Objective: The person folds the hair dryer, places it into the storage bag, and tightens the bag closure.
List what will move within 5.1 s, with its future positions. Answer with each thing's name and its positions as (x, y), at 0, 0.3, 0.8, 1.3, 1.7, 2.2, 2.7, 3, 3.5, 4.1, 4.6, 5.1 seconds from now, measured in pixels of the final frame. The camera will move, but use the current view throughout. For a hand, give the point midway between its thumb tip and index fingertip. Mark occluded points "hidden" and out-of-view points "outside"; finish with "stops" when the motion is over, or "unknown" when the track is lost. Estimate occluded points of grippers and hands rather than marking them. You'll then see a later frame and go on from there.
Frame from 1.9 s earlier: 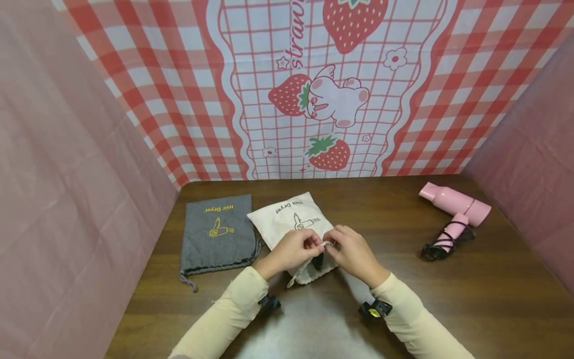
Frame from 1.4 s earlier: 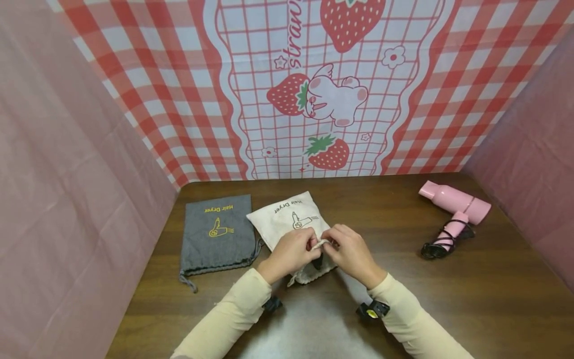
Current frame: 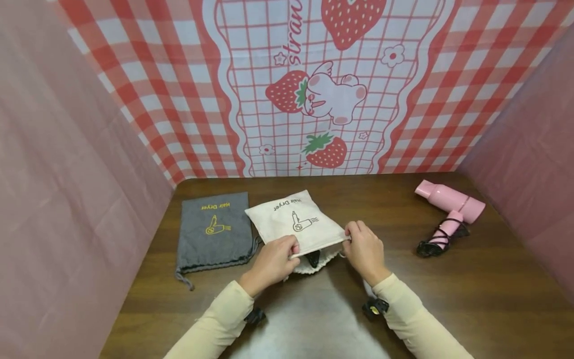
cream drawstring bag: (298, 228) (300, 228) (301, 229) (301, 227) (303, 225) (312, 226) (312, 237) (312, 242) (312, 237) (311, 224) (311, 230) (310, 229)
left hand: (299, 255) (293, 259) (287, 259) (294, 254) (292, 245) (291, 243) (292, 262) (283, 272) (273, 259) (251, 244) (262, 240) (273, 236)
right hand: (353, 237) (355, 236) (352, 237) (344, 228) (348, 225) (353, 223) (352, 241) (360, 269) (366, 261) (392, 236) (382, 235) (375, 241)

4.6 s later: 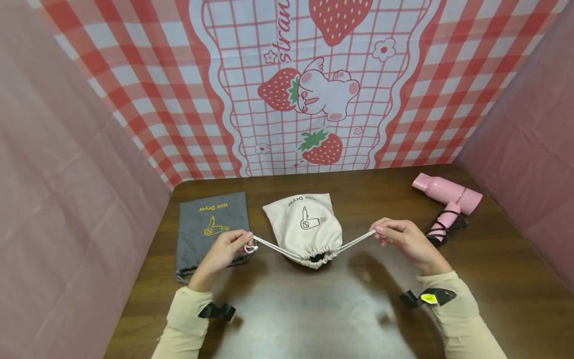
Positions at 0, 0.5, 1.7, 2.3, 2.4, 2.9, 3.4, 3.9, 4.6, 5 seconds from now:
cream drawstring bag: (307, 227) (306, 227) (306, 224) (308, 223) (309, 222) (328, 221) (350, 239) (344, 211) stops
left hand: (259, 239) (269, 234) (263, 234) (260, 231) (261, 229) (291, 224) (296, 228) (291, 217) stops
right hand: (378, 230) (371, 237) (372, 229) (379, 225) (384, 223) (420, 207) (409, 236) (389, 218) (408, 209) (408, 213)

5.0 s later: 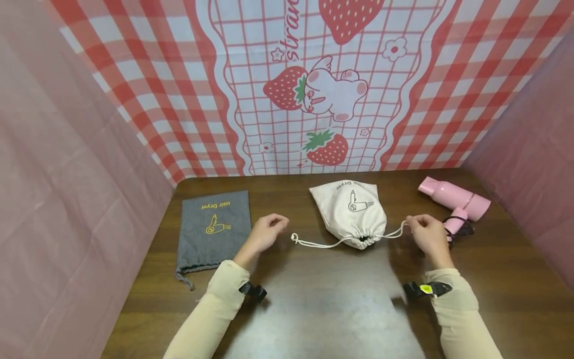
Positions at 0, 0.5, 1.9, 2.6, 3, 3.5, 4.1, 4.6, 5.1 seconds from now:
gray drawstring bag: (215, 230) (215, 230) (215, 230) (215, 230) (214, 230) (223, 232) (230, 236) (238, 240) (240, 242)
left hand: (293, 221) (271, 227) (246, 230) (246, 246) (246, 254) (258, 249) (265, 248) (277, 252) (278, 260)
right hand: (414, 217) (413, 220) (365, 218) (325, 226) (304, 235) (290, 250) (282, 255) (283, 260) (288, 258)

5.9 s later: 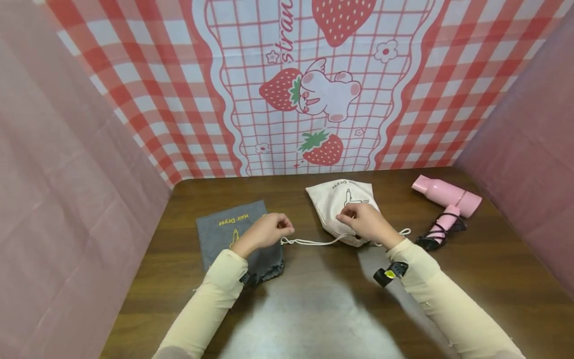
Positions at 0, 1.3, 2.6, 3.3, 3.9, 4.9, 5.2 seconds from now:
pink hair dryer with black cord: (450, 207) (450, 207) (446, 208) (426, 205) (416, 200) (396, 198) (390, 200)
left hand: (298, 229) (368, 191) (399, 200) (395, 199) (385, 184) (364, 170) (358, 174)
right hand: (343, 218) (448, 206) (446, 221) (427, 219) (419, 213) (405, 215) (399, 218)

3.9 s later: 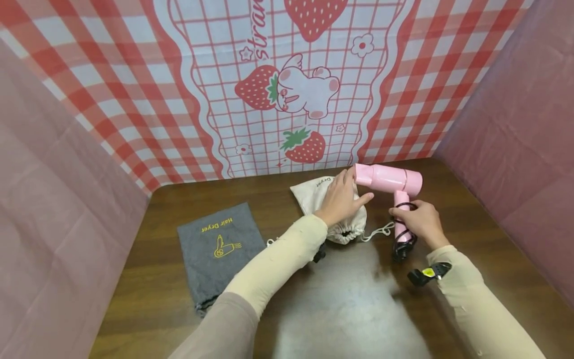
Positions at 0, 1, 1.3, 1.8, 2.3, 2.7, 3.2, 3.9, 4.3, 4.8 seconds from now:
pink hair dryer with black cord: (398, 194) (379, 195) (373, 197) (358, 194) (334, 192) (314, 194) (292, 200) (282, 216) (282, 219) (281, 222)
left hand: (367, 180) (347, 167) (340, 171) (323, 174) (299, 177) (279, 183) (256, 193) (247, 215) (248, 221) (250, 221)
right hand: (402, 207) (388, 210) (382, 213) (375, 207) (351, 212) (330, 221) (311, 223) (306, 233) (307, 236) (308, 238)

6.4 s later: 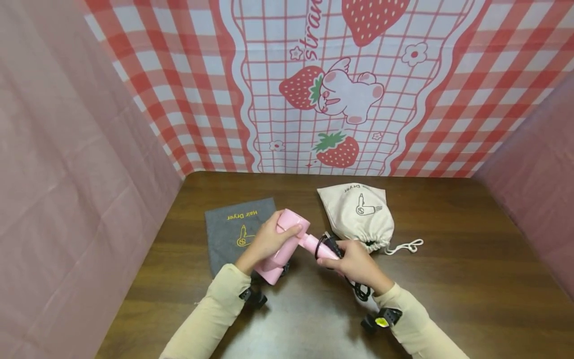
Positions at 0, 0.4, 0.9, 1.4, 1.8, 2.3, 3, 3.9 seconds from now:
pink hair dryer with black cord: (299, 243) (298, 244) (298, 241) (303, 245) (306, 247) (305, 248) (309, 251) (307, 253)
right hand: (329, 260) (327, 258) (324, 255) (322, 248) stops

